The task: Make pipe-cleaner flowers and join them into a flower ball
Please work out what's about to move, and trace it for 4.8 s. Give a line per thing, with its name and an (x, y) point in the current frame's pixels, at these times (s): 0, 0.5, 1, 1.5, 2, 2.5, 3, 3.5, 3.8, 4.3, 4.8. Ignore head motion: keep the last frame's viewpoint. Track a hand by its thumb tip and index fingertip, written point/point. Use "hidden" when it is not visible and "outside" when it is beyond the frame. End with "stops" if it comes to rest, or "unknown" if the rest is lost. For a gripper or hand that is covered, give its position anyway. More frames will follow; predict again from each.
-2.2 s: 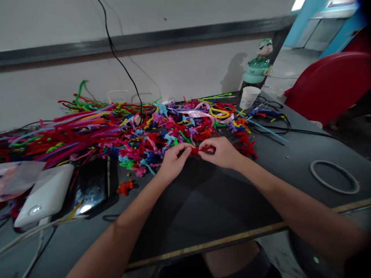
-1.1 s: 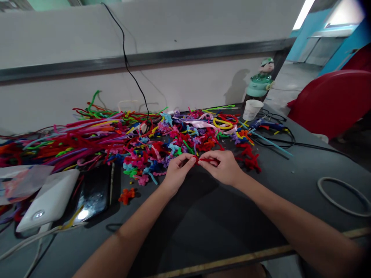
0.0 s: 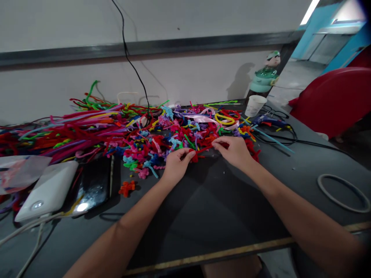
red pipe-cleaner flower: (195, 156) (195, 154) (200, 156) (201, 155) (199, 152) (201, 160) (205, 167) (202, 154) (202, 154) (201, 157) (204, 159)
left hand: (195, 152)/(195, 157) (193, 149)/(194, 154) (198, 153)/(199, 156) (200, 155)/(199, 154) (198, 153)/(196, 154) (196, 160)/(203, 156) (198, 166)/(202, 164) (200, 154)/(199, 160) (199, 155)/(199, 156) (201, 155)/(200, 163) (202, 156)/(203, 161)
right hand: (213, 146)/(210, 147) (212, 147)/(207, 146) (210, 147)/(206, 145) (202, 154)/(200, 152) (201, 156)/(200, 156) (203, 161)/(204, 165) (206, 170)/(206, 170) (208, 154)/(206, 155) (207, 155)/(205, 154) (206, 159)/(204, 158) (207, 163)/(206, 164)

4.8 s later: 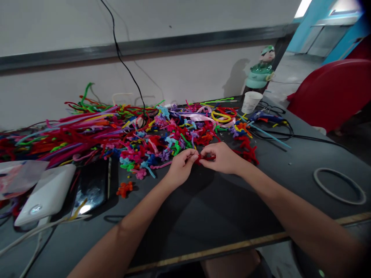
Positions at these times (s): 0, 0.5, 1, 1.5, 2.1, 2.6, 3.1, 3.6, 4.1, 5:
red pipe-cleaner flower: (199, 158) (194, 153) (195, 155) (201, 162) (198, 155) (195, 151) (199, 161) (204, 173) (199, 154) (196, 158)
left hand: (197, 155)/(199, 159) (194, 153)/(195, 154) (193, 151)/(193, 154) (201, 161)/(199, 163) (195, 152)/(195, 154) (192, 151)/(191, 150) (192, 158)/(201, 154) (206, 171)/(204, 171) (193, 152)/(195, 155) (192, 157)/(190, 163)
right hand: (203, 161)/(202, 162) (199, 155)/(198, 154) (203, 150)/(198, 150) (199, 152)/(197, 153) (198, 151)/(195, 152) (195, 156)/(193, 148) (200, 163)/(198, 163) (206, 176)/(204, 175) (200, 155)/(199, 157) (199, 160)/(199, 161)

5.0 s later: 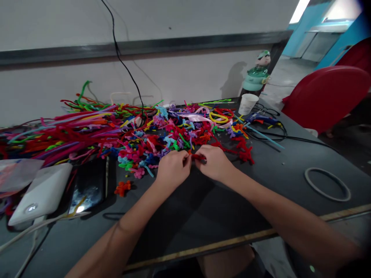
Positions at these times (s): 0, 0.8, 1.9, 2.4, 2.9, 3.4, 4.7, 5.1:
red pipe-cleaner flower: (194, 158) (193, 156) (191, 148) (191, 151) (191, 154) (191, 151) (192, 154) (188, 151)
left hand: (190, 157)/(188, 162) (194, 152)/(192, 159) (191, 152)/(190, 147) (189, 150)/(188, 156) (190, 151)/(189, 157) (190, 152)/(190, 152) (191, 152)/(189, 158) (186, 147)/(184, 152)
right hand: (197, 159)/(197, 161) (197, 156)/(198, 160) (196, 149)/(194, 145) (198, 151)/(195, 148) (198, 150)/(195, 150) (198, 149)/(196, 149) (197, 152)/(194, 148) (195, 154)/(196, 160)

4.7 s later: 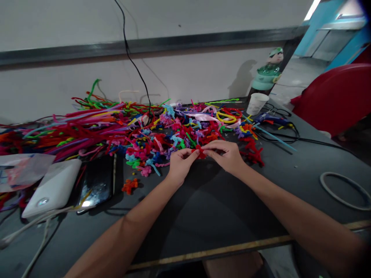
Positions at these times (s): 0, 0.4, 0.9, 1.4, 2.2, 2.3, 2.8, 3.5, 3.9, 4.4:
left hand: (200, 151)/(197, 158) (194, 146)/(192, 151) (194, 147)/(190, 150) (193, 146)/(189, 144) (200, 153)/(200, 147) (199, 151)/(200, 149) (202, 152)/(203, 156) stops
right hand: (205, 152)/(202, 147) (203, 154)/(203, 160) (207, 148)/(204, 152) (208, 144)/(205, 150) (205, 150)/(202, 148) (205, 152)/(201, 148) (206, 152)/(202, 150) stops

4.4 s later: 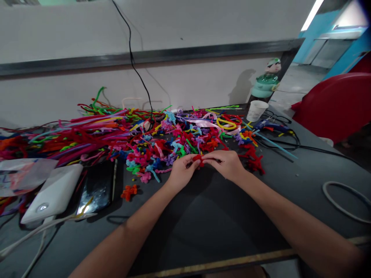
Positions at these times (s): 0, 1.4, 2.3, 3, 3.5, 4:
right hand: (206, 160)/(202, 158) (203, 161)/(202, 163) (207, 155)/(204, 151) (205, 158)/(202, 153) (207, 160)/(203, 159) (207, 157)/(205, 157)

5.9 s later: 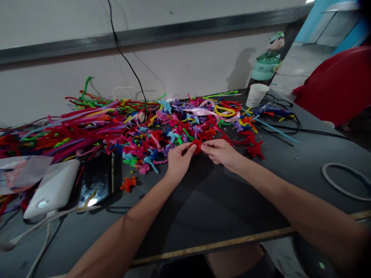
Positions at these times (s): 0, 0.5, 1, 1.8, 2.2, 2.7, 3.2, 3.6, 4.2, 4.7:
left hand: (197, 146)/(197, 146) (194, 145)/(196, 145) (197, 148)/(196, 145) (198, 146)/(198, 148) (199, 147)/(199, 148) (197, 146)/(197, 142) (195, 149)/(197, 147) (196, 147)/(197, 146) (197, 148)/(198, 148) (194, 144)/(193, 140)
right hand: (199, 147)/(202, 151) (199, 144)/(204, 150) (201, 148)/(200, 147) (203, 147)/(199, 147) (203, 147)/(199, 148) (204, 144)/(202, 143) (198, 149)/(198, 150) (201, 145)/(198, 146) stops

